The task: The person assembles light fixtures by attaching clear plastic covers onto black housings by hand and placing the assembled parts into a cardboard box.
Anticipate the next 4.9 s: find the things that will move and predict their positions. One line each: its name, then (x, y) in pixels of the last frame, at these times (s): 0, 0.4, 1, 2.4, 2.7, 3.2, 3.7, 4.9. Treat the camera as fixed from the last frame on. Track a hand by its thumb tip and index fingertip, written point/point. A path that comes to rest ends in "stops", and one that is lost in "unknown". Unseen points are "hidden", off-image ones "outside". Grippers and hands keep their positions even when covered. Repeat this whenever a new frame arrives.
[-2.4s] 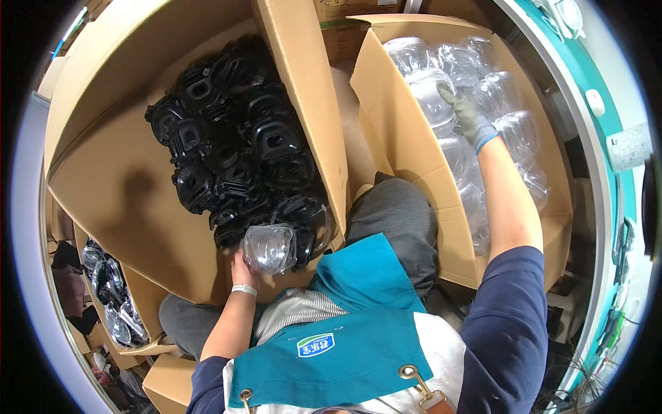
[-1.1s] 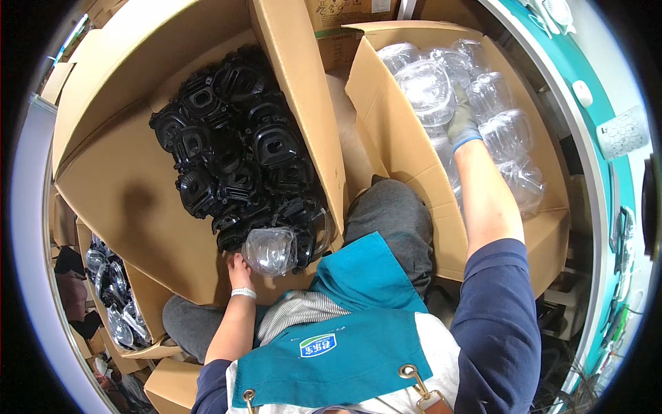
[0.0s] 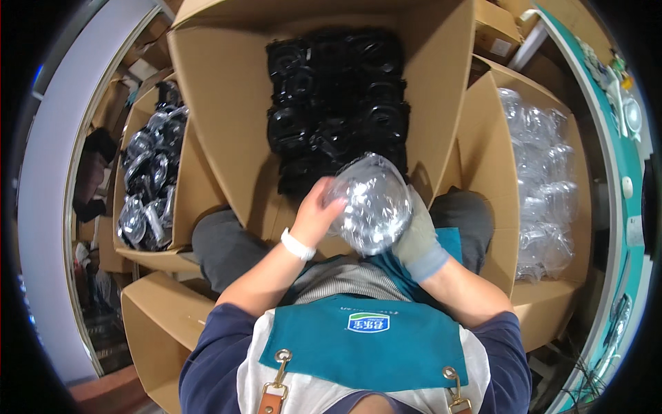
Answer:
clear plastic cover: (369, 204) (363, 200) (353, 186) (333, 196) (338, 195) (339, 196) (343, 195) (331, 157)
clear plastic cover: hidden hidden hidden (549, 200) (554, 196) (550, 178) (553, 187) (367, 180)
left hand: (345, 203)/(343, 184) (358, 190)/(341, 181) (340, 184)/(334, 177) (305, 187)/(314, 190) (311, 187)/(319, 189) (311, 186)/(320, 190) (317, 189)/(324, 190) (347, 193)/(343, 189)
right hand: (407, 189)/(384, 183) (373, 193)/(400, 178) (345, 197)/(360, 165) (566, 198)/(563, 201) (566, 194)/(562, 189) (542, 180)/(572, 179) (555, 186)/(559, 186) (365, 176)/(394, 146)

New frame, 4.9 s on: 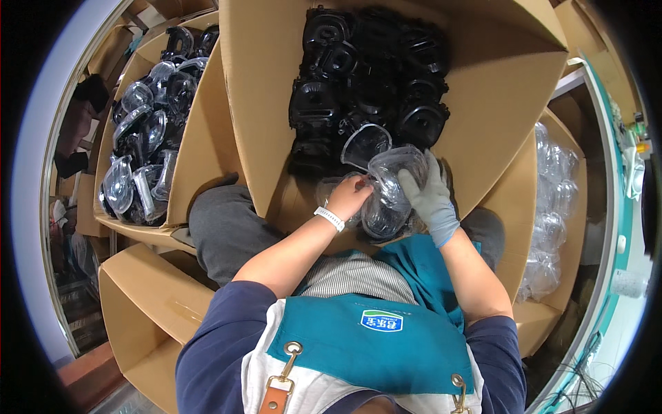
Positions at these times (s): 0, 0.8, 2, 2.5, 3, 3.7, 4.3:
clear plastic cover: (397, 178) (412, 141) (444, 149) (421, 165) (422, 168) (411, 168) (407, 174)
black plastic housing: (313, 106) (309, 98) (451, 169) (393, 160) (400, 185) (417, 179) (409, 180)
left hand: (369, 186)/(363, 179) (299, 103)/(298, 115) (392, 179)/(409, 136) (361, 114)/(408, 123) (380, 169)/(395, 135) (412, 173)/(402, 135) (394, 147)/(405, 119)
right hand: (402, 176)/(431, 150) (400, 155)/(431, 118) (468, 166)/(431, 129) (405, 212)/(444, 146) (412, 201)/(443, 145) (409, 201)/(435, 149) (425, 166)/(410, 133)

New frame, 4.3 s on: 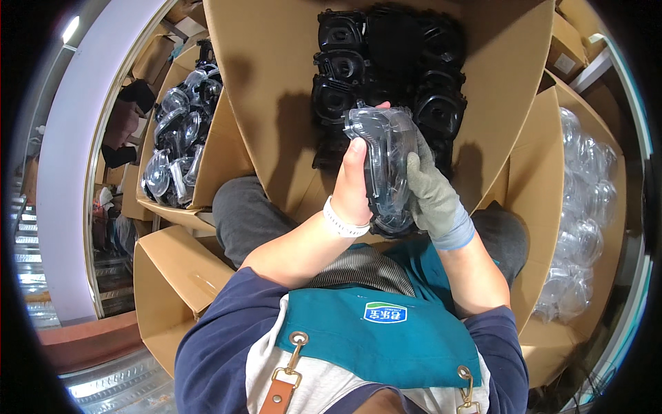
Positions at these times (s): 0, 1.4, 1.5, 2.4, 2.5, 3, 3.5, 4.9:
clear plastic cover: (388, 160) (367, 166) (366, 165) (360, 174) (345, 171) (324, 179) (292, 201) (190, 116)
black plastic housing: (376, 164) (371, 156) (371, 155) (362, 164) (350, 162) (331, 172) (294, 195) (190, 119)
clear plastic cover: hidden hidden hidden (404, 156) (404, 156) (403, 162) (388, 160) (420, 132)
left hand: (352, 131)/(386, 106) (304, 123)/(340, 133) (302, 126)/(339, 135) (308, 124)/(337, 142) (305, 124)/(329, 141) (304, 134)/(319, 147) (243, 173)/(275, 179) (366, 104)/(372, 102)
right hand: (405, 151)/(402, 122) (416, 176)/(414, 151) (403, 175)/(397, 170) (393, 196)/(418, 156) (420, 159)/(442, 129) (376, 200)/(378, 163) (389, 179)/(406, 137) (479, 127)/(450, 99)

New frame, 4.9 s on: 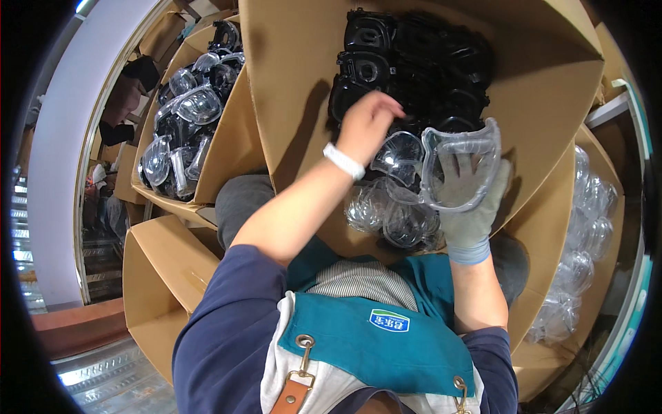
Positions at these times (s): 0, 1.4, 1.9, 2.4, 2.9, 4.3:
clear plastic cover: (459, 166) (434, 181) (437, 183) (441, 186) (461, 193) (426, 158)
black plastic housing: (352, 101) (407, 184) (409, 182) (417, 186) (424, 183) (418, 164)
left hand: (393, 117)/(399, 115) (410, 182)/(404, 149) (409, 185)/(404, 136) (421, 183)/(425, 145) (427, 201)/(415, 138) (358, 136)/(396, 129)
right hand: (509, 165)/(482, 129) (421, 199)/(453, 156) (421, 201)/(458, 153) (425, 203)/(456, 154) (444, 220)/(476, 151) (400, 186)/(457, 152)

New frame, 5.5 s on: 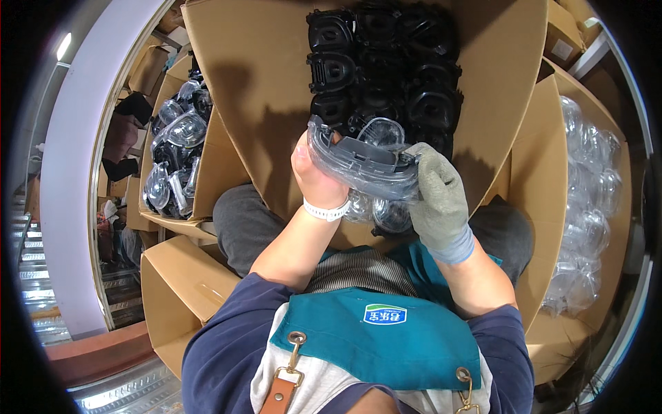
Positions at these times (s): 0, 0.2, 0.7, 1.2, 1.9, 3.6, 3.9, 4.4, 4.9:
clear plastic cover: (362, 171) (365, 174) (365, 179) (371, 188) (362, 171) (370, 180) (432, 168) (440, 215) (184, 175)
black plastic housing: (365, 160) (368, 163) (367, 168) (375, 178) (365, 166) (373, 170) (429, 174) (434, 201) (187, 181)
left hand: (293, 146)/(330, 143) (295, 151)/(328, 145) (295, 159)/(327, 153) (296, 174)/(329, 156) (306, 137)/(337, 125) (320, 169)/(337, 126) (416, 211)/(402, 148) (400, 248)/(376, 213) (159, 219)/(165, 196)
right hand: (416, 161)/(402, 162) (420, 159)/(404, 160) (415, 181)/(409, 160) (363, 225)/(415, 185) (363, 226)/(404, 155) (379, 209)/(423, 159) (472, 130)/(447, 153) (475, 124)/(469, 165) (378, 165)/(403, 127)

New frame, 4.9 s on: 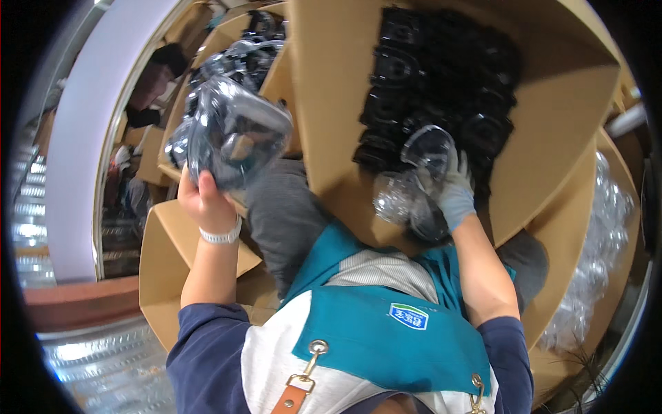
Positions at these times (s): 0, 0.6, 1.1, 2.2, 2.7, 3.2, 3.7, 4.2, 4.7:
clear plastic cover: (236, 132) (191, 52) hidden hidden hidden hidden hidden hidden hidden
black plastic housing: (238, 140) (192, 55) hidden hidden hidden hidden hidden hidden hidden
clear plastic cover: (432, 182) (431, 187) (436, 183) (439, 146) (405, 150) (416, 146) (397, 157) (388, 156) (396, 157)
black plastic housing: hidden hidden hidden (422, 160) (401, 173) (407, 182) (397, 170) (393, 164) (403, 166)
left hand: (198, 174)/(206, 150) (161, 75)/(180, 73) (382, 200)/(378, 186) (428, 183)/(432, 149) (404, 195)/(416, 133) (395, 172)/(426, 146) (400, 192)/(406, 131) (372, 163)/(397, 117) (351, 127)/(388, 122)
right hand: (424, 171)/(455, 141) (431, 186)/(455, 159) (429, 182)/(458, 159) (449, 173)/(474, 141) (426, 189)/(462, 143) (415, 195)/(489, 147) (409, 195)/(444, 147) (433, 163)/(423, 143) (374, 189)/(442, 150)

